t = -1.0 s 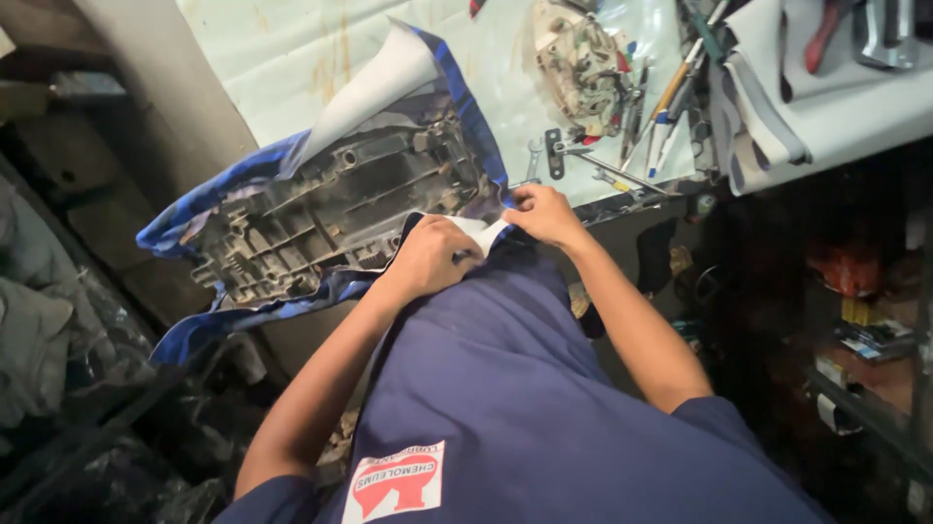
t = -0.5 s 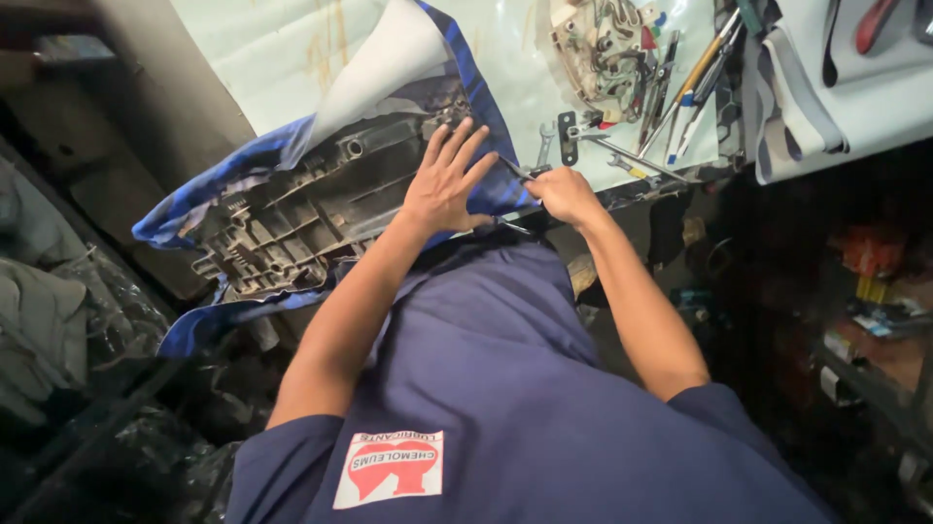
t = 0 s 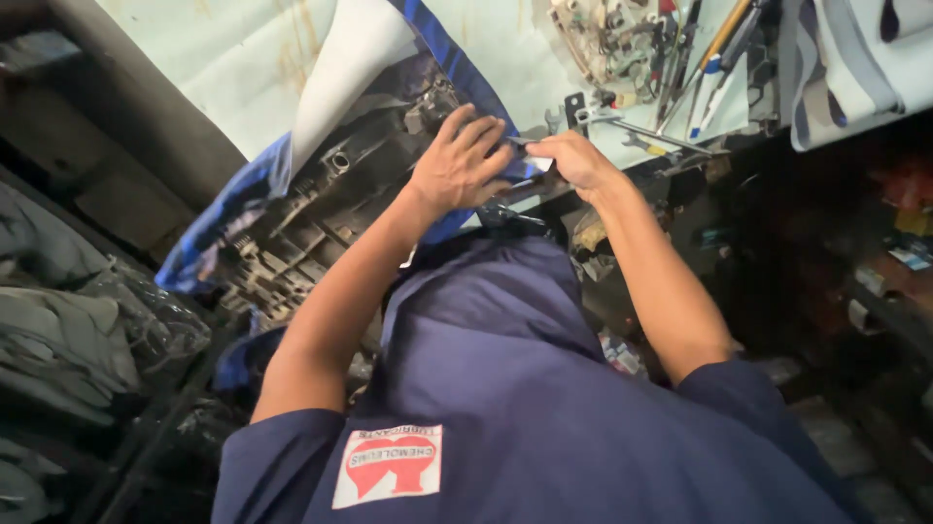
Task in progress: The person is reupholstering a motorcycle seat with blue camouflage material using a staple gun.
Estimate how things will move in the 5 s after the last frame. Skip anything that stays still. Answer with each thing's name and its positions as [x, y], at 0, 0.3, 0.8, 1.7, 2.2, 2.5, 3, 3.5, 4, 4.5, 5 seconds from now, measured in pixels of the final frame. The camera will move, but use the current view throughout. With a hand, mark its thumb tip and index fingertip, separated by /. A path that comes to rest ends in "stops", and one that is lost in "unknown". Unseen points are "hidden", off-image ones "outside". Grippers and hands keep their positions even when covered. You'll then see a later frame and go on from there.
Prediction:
motorcycle seat with blue camouflage cover: [357, 189] [363, 190] [345, 172] [354, 198] [338, 198] [252, 180] [265, 189] [239, 163] [250, 157] [237, 170] [187, 164]
left hand: [502, 187]/[500, 145] [487, 158]/[486, 143] [492, 142]/[480, 128] [195, 238]/[183, 237] [235, 176]/[261, 173] [122, 186]/[150, 159] [188, 334]/[228, 261] [167, 276]/[208, 240] [182, 263]/[192, 243] [194, 275]/[208, 250] [20, 108]/outside
right hand: [529, 145]/[529, 161] [506, 123]/[509, 139] [527, 75]/[525, 98] [435, 250]/[441, 247] [410, 233]/[390, 225] [352, 159]/[349, 126] [349, 100]/[350, 119] [304, 115]/[314, 127] [305, 120]/[304, 128] [318, 147]/[316, 135] [275, 201]/[282, 183]

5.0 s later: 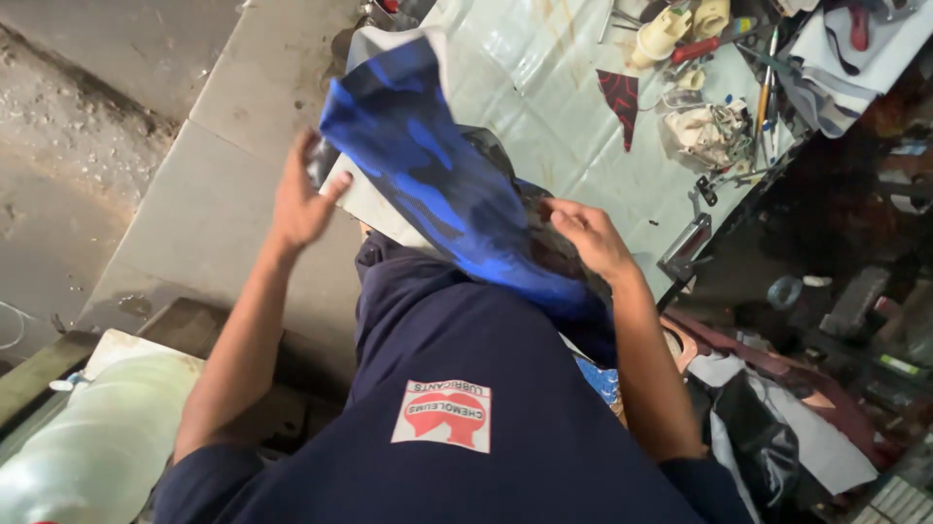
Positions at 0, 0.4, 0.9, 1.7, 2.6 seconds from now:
motorcycle seat with blue camouflage cover: [464, 204] [499, 192] [509, 215] [512, 256] [421, 265]
left hand: [350, 176]/[307, 128] [423, 144]/[415, 88] [402, 94]/[397, 101] [467, 288]/[508, 252] [352, 322]/[374, 294]
right hand: [555, 215]/[544, 204] [534, 194]/[546, 203] [524, 184]/[534, 189] [568, 237]/[578, 228] [585, 358]/[553, 346]

